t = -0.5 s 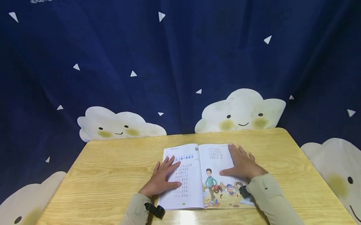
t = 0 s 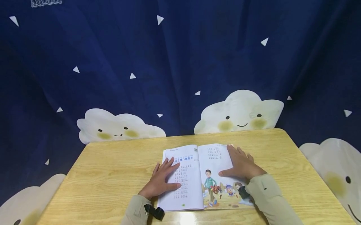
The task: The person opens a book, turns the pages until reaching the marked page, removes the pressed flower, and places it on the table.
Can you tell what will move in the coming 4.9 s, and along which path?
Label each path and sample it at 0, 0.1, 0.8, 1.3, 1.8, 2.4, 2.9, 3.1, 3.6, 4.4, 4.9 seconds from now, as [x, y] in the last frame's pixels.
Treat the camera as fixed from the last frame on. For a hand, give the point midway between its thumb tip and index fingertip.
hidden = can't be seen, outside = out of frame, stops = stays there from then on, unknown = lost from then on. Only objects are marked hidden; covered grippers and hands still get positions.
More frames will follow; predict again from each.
right hand: [224, 158] [224, 158] [227, 150] [229, 144] [231, 143] [231, 144] [217, 155] [209, 164] [199, 174] [193, 179] [191, 180]

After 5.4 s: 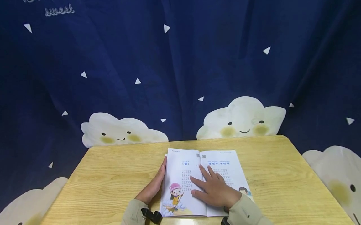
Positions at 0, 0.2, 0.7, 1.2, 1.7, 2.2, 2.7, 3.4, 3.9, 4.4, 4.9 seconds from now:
left hand: [167, 160] [167, 160] [171, 164] [180, 175] [184, 184] stops
right hand: [193, 184] [193, 183] [193, 184] [192, 183] [194, 182] [209, 165] [221, 161] [224, 166] [225, 166] [225, 165] [224, 160]

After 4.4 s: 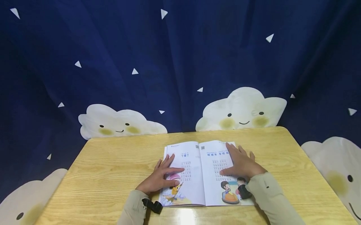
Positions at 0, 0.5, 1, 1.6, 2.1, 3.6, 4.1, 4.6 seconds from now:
right hand: [224, 157] [223, 152] [230, 144] [236, 141] [234, 142] [197, 174] [194, 176] [194, 177]

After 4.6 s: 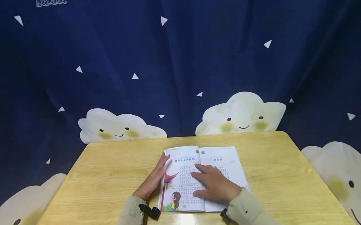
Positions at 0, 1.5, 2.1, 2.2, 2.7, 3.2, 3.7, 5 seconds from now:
left hand: [170, 160] [182, 177] stops
right hand: [194, 182] [230, 156] [226, 160] [227, 160] unknown

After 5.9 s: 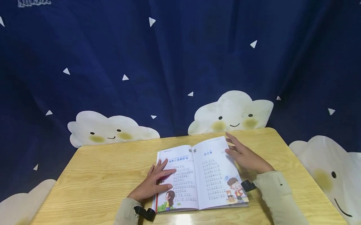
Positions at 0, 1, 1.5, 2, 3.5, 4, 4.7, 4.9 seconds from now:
right hand: [227, 141] [228, 143] [227, 142] [220, 148] [187, 176] stops

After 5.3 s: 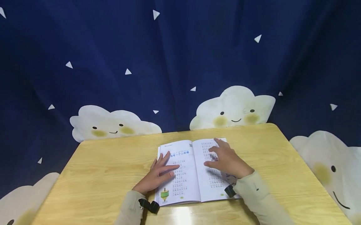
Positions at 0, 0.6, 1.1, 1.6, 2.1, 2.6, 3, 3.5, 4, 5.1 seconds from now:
pressed pink flower sprig: [215, 160] [215, 160] [216, 160] [217, 159] [225, 155] [244, 148] [248, 149] [248, 151] stops
right hand: [209, 159] [227, 169] [226, 170] [226, 169] [234, 165] [250, 160] [255, 161] [255, 161] [256, 161] [253, 161]

